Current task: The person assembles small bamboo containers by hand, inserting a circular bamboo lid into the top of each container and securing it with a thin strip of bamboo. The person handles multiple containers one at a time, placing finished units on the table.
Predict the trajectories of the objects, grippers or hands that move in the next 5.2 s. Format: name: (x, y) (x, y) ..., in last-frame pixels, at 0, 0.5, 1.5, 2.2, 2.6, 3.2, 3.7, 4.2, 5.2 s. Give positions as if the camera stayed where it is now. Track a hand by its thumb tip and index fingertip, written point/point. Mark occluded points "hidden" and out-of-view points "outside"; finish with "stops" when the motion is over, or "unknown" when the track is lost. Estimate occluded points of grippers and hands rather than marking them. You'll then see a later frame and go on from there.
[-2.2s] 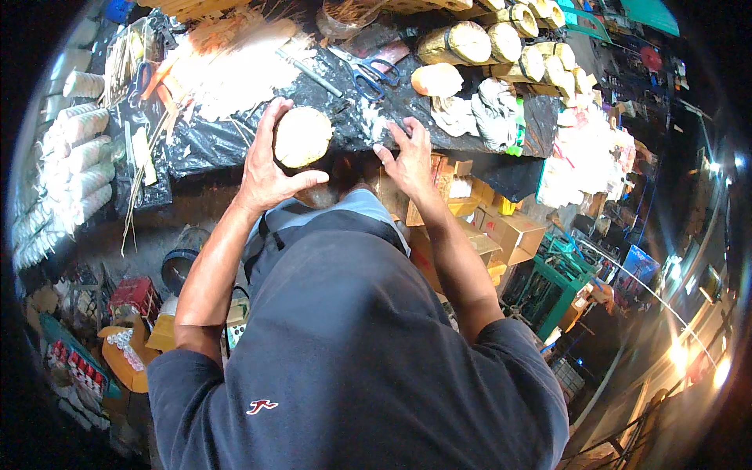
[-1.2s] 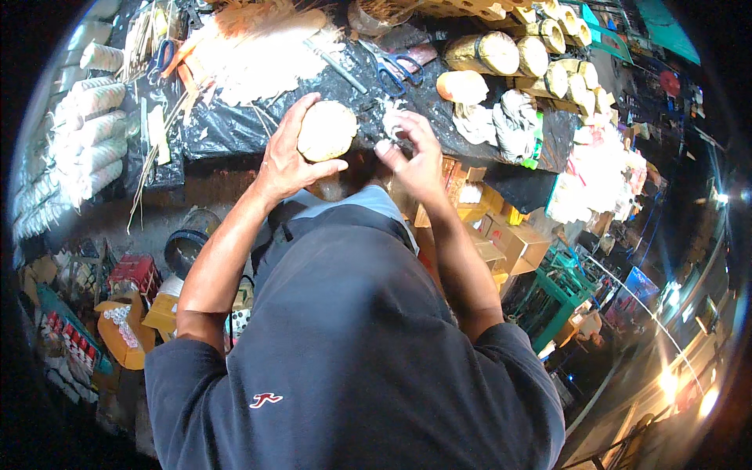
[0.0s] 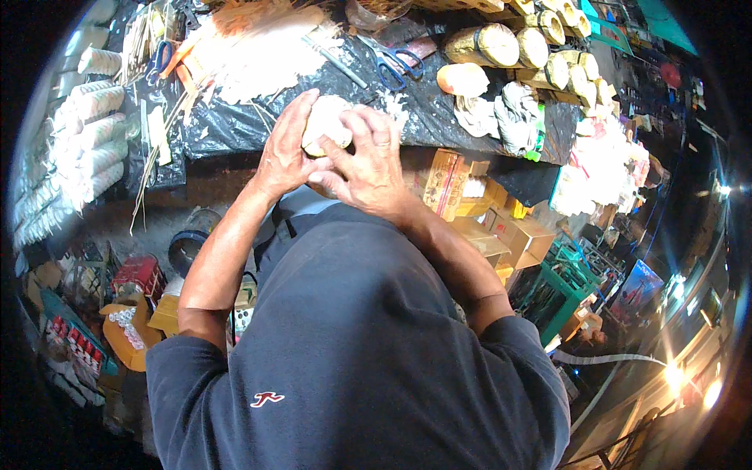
hollow pale yellow cylindrical container with dark bands: (328, 125) (328, 125) (318, 122) (343, 139) (394, 147) (449, 161) (465, 162) (485, 175) (599, 50)
left hand: (337, 155)/(315, 93) (340, 156)/(316, 91) (333, 147)/(306, 89) (306, 113)/(346, 104) (343, 110)/(381, 106) (403, 113)/(431, 116) (404, 116)/(431, 126) (406, 76)/(468, 121) (469, 124)/(444, 90)
right hand: (316, 181)/(321, 141) (341, 168)/(349, 128) (339, 196)/(335, 149) (397, 199)/(436, 150) (378, 197)/(496, 128) (420, 202)/(530, 134) (436, 217)/(549, 138) (457, 208)/(583, 154) (588, 49)/(628, 50)

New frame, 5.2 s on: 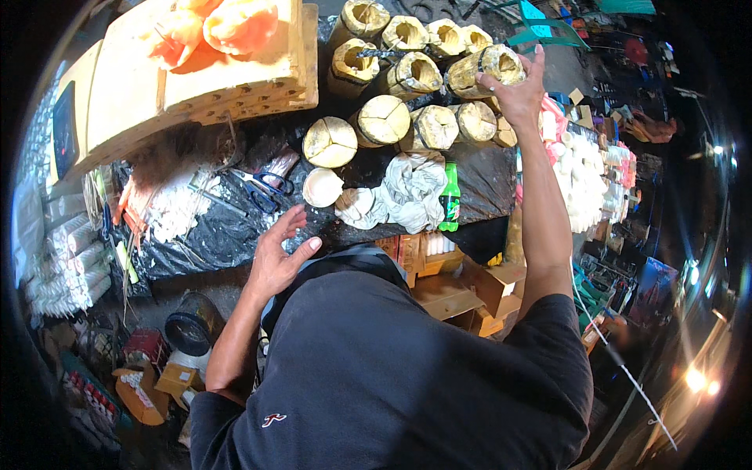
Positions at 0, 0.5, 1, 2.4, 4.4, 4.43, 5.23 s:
hollow pale yellow cylindrical container with dark bands: (488, 72) (456, 74) stops
hollow pale yellow cylindrical container with dark bands: (499, 92) (499, 92) (499, 92) (365, 268) (234, 257) (236, 255) (246, 247)
thin white string-like strip: hidden hidden hidden hidden (310, 288) (307, 286) (303, 265)
left hand: (318, 240)/(300, 206) (316, 235)/(295, 207) (319, 232)/(297, 204) (246, 270)/(242, 249) (224, 272)/(216, 253) (228, 272)/(219, 250) (242, 272)/(225, 235)
right hand: (479, 76)/(539, 49) (444, 89)/(481, 45) (444, 90)/(475, 49) (368, 303)/(405, 220) (252, 275)/(259, 250) (251, 273)/(256, 248) (256, 248)/(255, 219)

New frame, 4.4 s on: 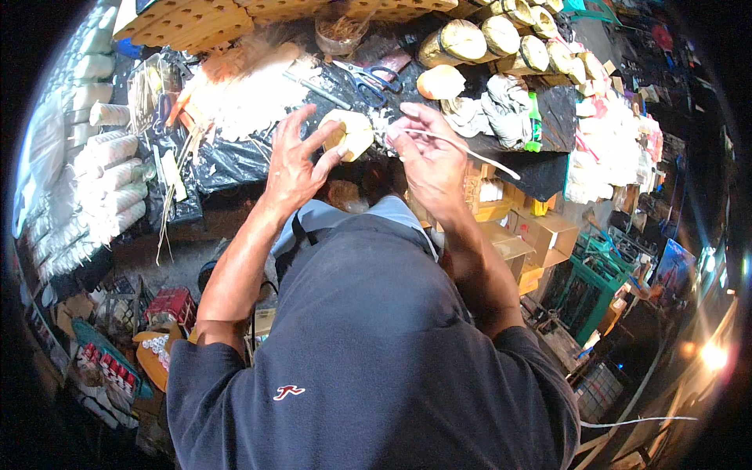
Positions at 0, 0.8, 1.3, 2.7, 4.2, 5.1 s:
thin white string-like strip: (462, 148) (448, 134) (384, 124) (384, 137) (410, 129) (368, 126)
left hand: (338, 151)/(333, 124) (349, 157)/(333, 115) (327, 143)/(325, 138) (358, 150)/(332, 116) (363, 153)/(335, 113) (365, 151)/(336, 112)
right hand: (391, 135)/(401, 109) (388, 117)/(391, 87) (380, 126)/(386, 105) (355, 140)/(373, 99) (370, 127)/(369, 103) (360, 131)/(354, 105)

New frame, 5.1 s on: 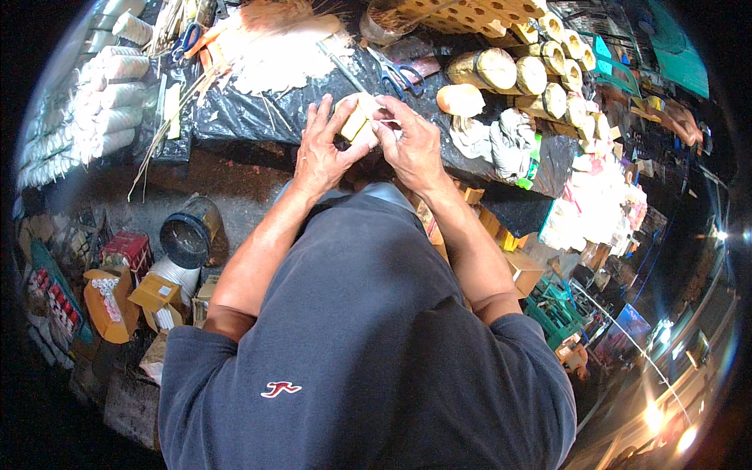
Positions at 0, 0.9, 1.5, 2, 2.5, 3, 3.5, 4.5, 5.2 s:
hollow pale yellow cylindrical container with dark bands: (358, 120) (357, 119) (356, 121) (356, 121) (355, 121) (358, 120) (359, 120) (343, 101) (337, 101)
left hand: (370, 145)/(354, 99) (370, 146)/(353, 101) (371, 146)/(355, 101) (371, 145)/(355, 102) (371, 146)/(356, 102) (378, 158)/(340, 92) (376, 143)/(355, 90) (340, 110)/(330, 73) (279, 61)/(309, 53)
right hand: (374, 124)/(377, 97) (371, 124)/(372, 106) (373, 122)/(372, 101) (369, 121)/(368, 97) (369, 121)/(365, 96) (367, 120)/(364, 85) (369, 117)/(367, 82) (391, 130)/(394, 121) (397, 141)/(405, 130)

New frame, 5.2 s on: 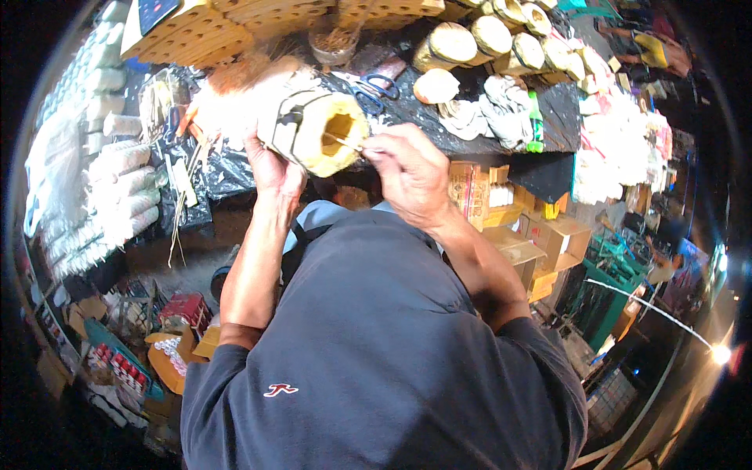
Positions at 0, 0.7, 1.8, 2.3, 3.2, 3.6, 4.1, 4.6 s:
hollow pale yellow cylindrical container with dark bands: (315, 132) (321, 134) (338, 140) (336, 141) (343, 138) (338, 138) (338, 138) (328, 144)
left hand: (249, 117)/(275, 99) (337, 153)/(309, 117) (349, 167)/(331, 130) (332, 171)/(328, 128) (324, 154)/(328, 153) (318, 152)/(319, 156) (327, 170)/(302, 124) (309, 136)/(306, 120)
right hand: (369, 152)/(370, 140) (355, 134)/(347, 131) (364, 134)/(359, 135) (334, 140)/(347, 113) (338, 140)/(348, 112) (340, 140)/(349, 110) (336, 139)/(345, 111) (410, 127)/(420, 112)

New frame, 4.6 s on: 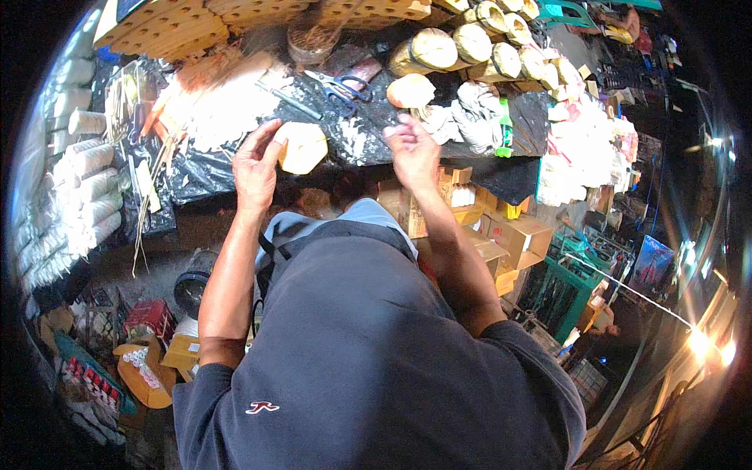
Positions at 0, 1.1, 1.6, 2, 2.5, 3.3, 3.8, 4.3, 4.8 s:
right hand: (384, 132)/(394, 117) (403, 117)/(405, 99) (316, 187)/(308, 149) (314, 181)/(313, 144) (311, 187)/(315, 142) (307, 179)/(311, 138) (303, 182)/(303, 141) (309, 192)/(311, 151) (304, 196)/(305, 158)

